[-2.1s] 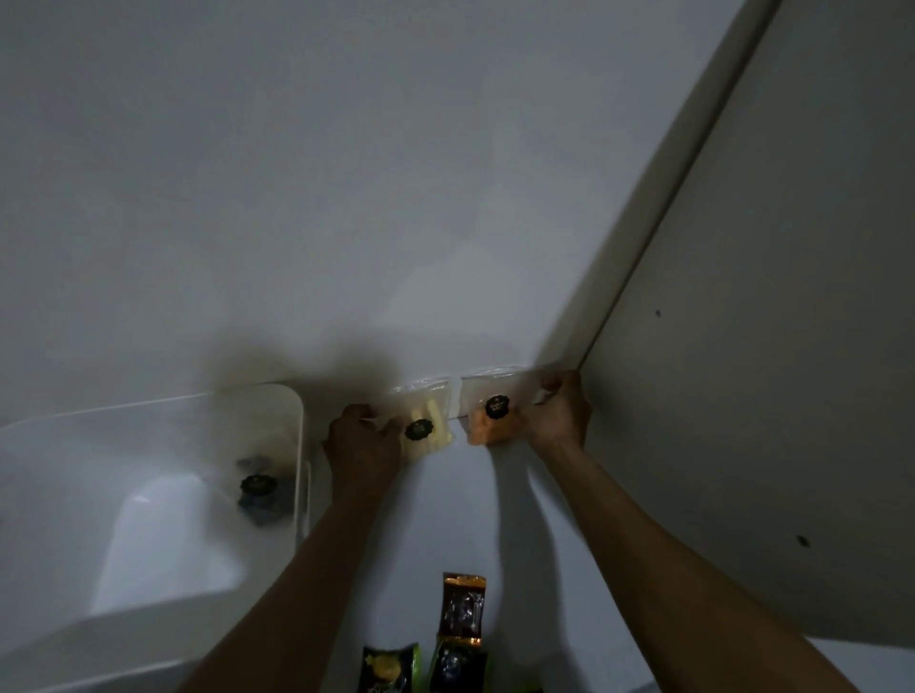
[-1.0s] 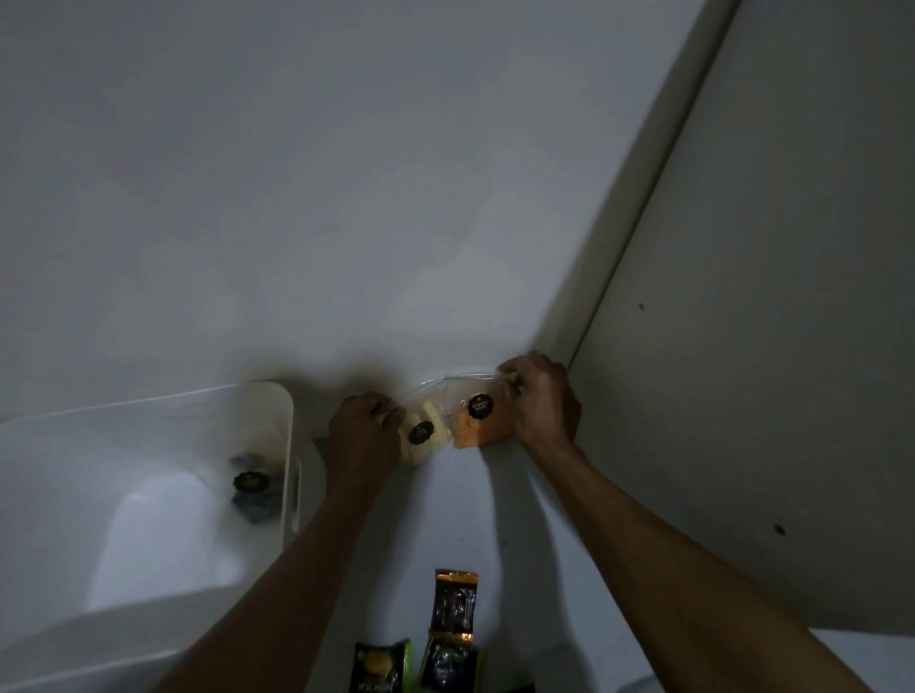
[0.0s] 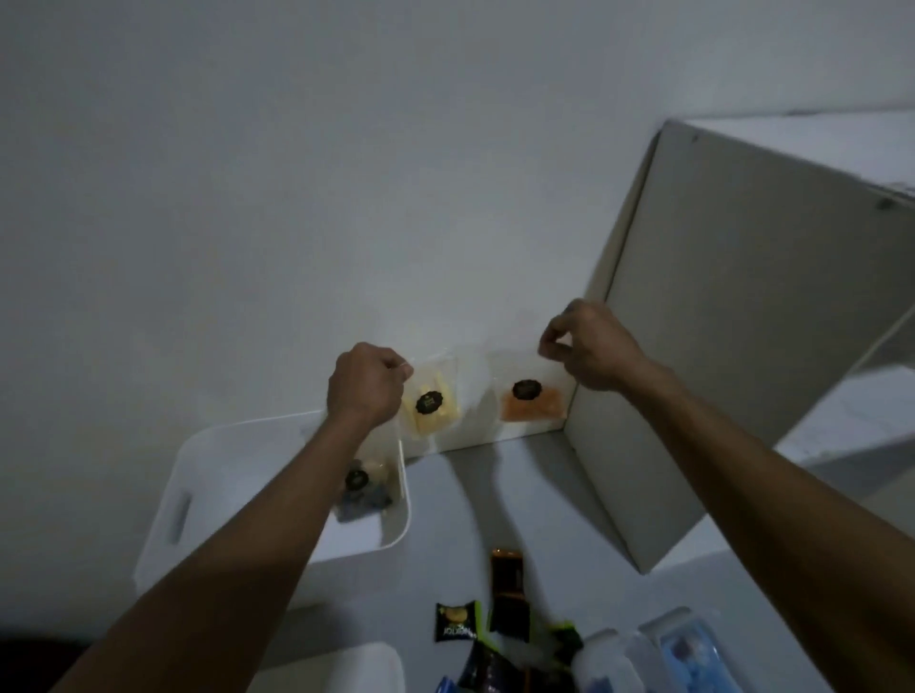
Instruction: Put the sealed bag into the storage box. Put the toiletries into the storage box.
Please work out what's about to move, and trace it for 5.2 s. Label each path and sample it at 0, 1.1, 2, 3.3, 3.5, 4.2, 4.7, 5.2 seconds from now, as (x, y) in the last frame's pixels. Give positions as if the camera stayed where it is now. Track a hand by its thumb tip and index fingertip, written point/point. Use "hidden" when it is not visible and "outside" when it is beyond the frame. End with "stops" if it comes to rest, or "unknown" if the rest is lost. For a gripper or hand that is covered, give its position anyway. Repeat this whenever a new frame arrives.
clear sealed bag with yellow contents: (430, 394) (335, 488) (357, 500) stops
clear sealed bag with orange contents: (528, 387) (357, 505) (360, 521) stops
clear plastic case with light blue toiletries: (692, 657) (692, 657) (692, 657) (692, 657) outside (731, 659) outside outside
left hand: (407, 362)/(405, 366) (341, 466)/(338, 466) (318, 453)/(308, 443) outside/(700, 672) (739, 691)/(678, 626) (798, 674)/(730, 613) outside outside
right hand: (548, 345)/(544, 346) (361, 481)/(364, 480) (361, 460)/(372, 438) outside/(797, 664) outside/(776, 663) (840, 664)/(820, 630) outside/(716, 689) outside/(697, 671)

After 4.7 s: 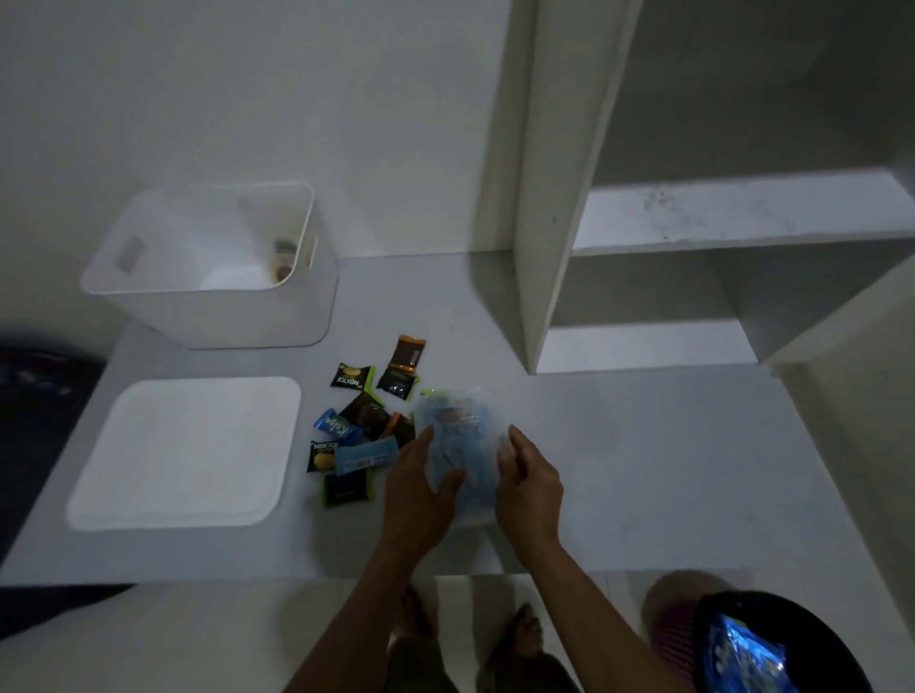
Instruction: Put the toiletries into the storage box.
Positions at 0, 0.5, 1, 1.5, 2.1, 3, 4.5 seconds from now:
clear plastic case with light blue toiletries: (459, 450) (457, 451) (457, 454) (330, 442) (30, 375) (190, 259) (210, 261)
clear plastic case with mixed toiletries: hidden hidden hidden (326, 531) (29, 456) (189, 303) hidden
left hand: (461, 471)/(429, 426) (460, 464)/(427, 422) (461, 462)/(418, 415) (306, 462)/(263, 414) outside (164, 260)/(148, 227) (98, 239)/(80, 202)
right hand: (509, 449)/(509, 430) (500, 443)/(510, 424) (495, 454)/(512, 421) (345, 455)/(371, 409) outside/(59, 317) (192, 249)/(223, 229) (134, 251)/(174, 225)

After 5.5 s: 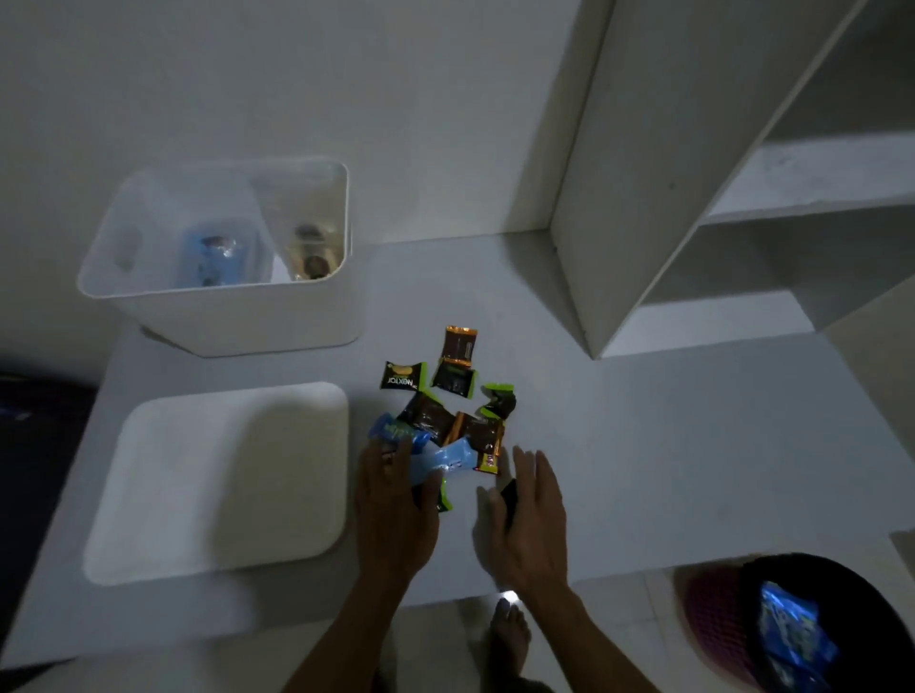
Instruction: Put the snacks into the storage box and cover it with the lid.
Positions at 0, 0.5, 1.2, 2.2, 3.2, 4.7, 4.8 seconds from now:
bunch of blue and dark snack packets: (422, 454) (414, 450) (434, 441) (428, 432) (224, 189) (279, 286) (279, 286)
bunch of brown and orange snack packets: (479, 439) (474, 425) (479, 419) (500, 420) (280, 184) hidden hidden
left hand: (435, 474)/(405, 442) (447, 449)/(415, 416) (442, 445)/(420, 428) (450, 436)/(422, 417) (213, 154)/(181, 148) (440, 386)/(414, 368) (438, 386)/(414, 367)
right hand: (493, 486)/(512, 450) (467, 430)/(476, 389) (478, 425)/(488, 398) (499, 421)/(503, 400) (264, 178)/(279, 163) (455, 361)/(468, 325) (446, 365)/(454, 329)

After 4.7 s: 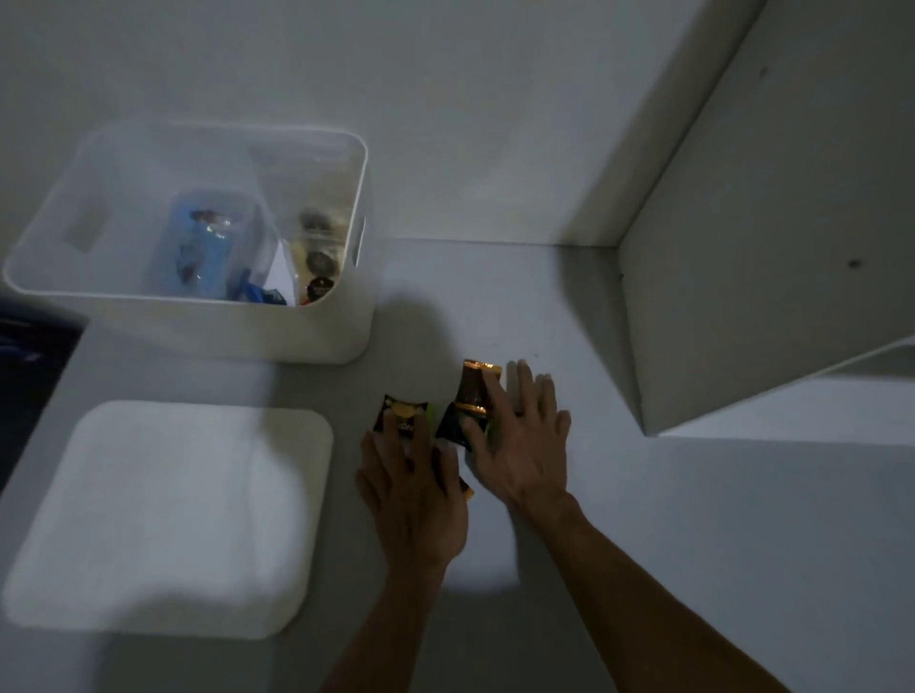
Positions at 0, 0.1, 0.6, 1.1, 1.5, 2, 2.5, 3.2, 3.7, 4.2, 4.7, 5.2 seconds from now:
black-green Nextar and brown snack packets: (405, 419) (404, 421) (419, 427) (426, 420) (429, 421) (412, 417) (184, 218) (219, 285) hidden hidden hidden hidden
bunch of black-green and copper snack packets: (475, 404) (474, 405) (470, 396) (474, 391) (482, 400) (502, 398) (357, 205) (236, 278) hidden hidden hidden hidden
white storage box lid: (174, 514) (174, 514) (174, 514) (174, 514) (174, 514) (174, 514) (174, 514) (174, 514) (174, 514) (174, 514) (159, 524) (150, 539)
left hand: (442, 452)/(415, 417) (441, 446)/(417, 412) (435, 413)/(414, 416) (445, 407)/(417, 401) (433, 416)/(425, 411) (422, 410)/(407, 390) (224, 187)/(157, 148) (134, 148)/(207, 202) (33, 227)/(104, 241) (51, 554)/(29, 506) (98, 543)/(58, 497) (96, 572)/(50, 519)
right hand: (467, 419)/(493, 370) (456, 418)/(475, 370) (459, 394)/(480, 369) (468, 388)/(487, 367) (473, 396)/(489, 377) (482, 392)/(507, 373) (314, 186)/(361, 163) (250, 156)/(258, 183) (193, 222)/(263, 196) (220, 540)/(282, 488) (227, 554)/(303, 514) (224, 569)/(306, 524)

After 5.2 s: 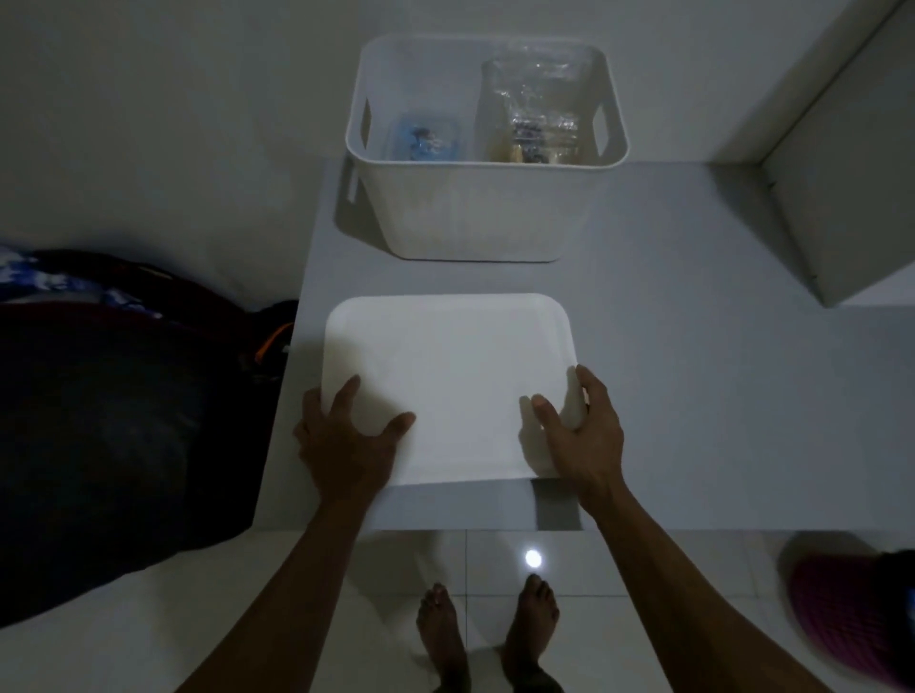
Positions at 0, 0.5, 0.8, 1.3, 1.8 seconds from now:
white storage box lid: (449, 387) (489, 265) (508, 114) (488, 89) (488, 98)
left hand: (407, 416)/(352, 378) (435, 303)/(341, 235) (459, 146)/(364, 90) (458, 106)/(379, 72) (453, 107)/(380, 86)
right hand: (535, 399)/(581, 370) (613, 315)/(702, 263) (622, 137)/(707, 99) (571, 100)/(632, 82) (574, 94)/(627, 83)

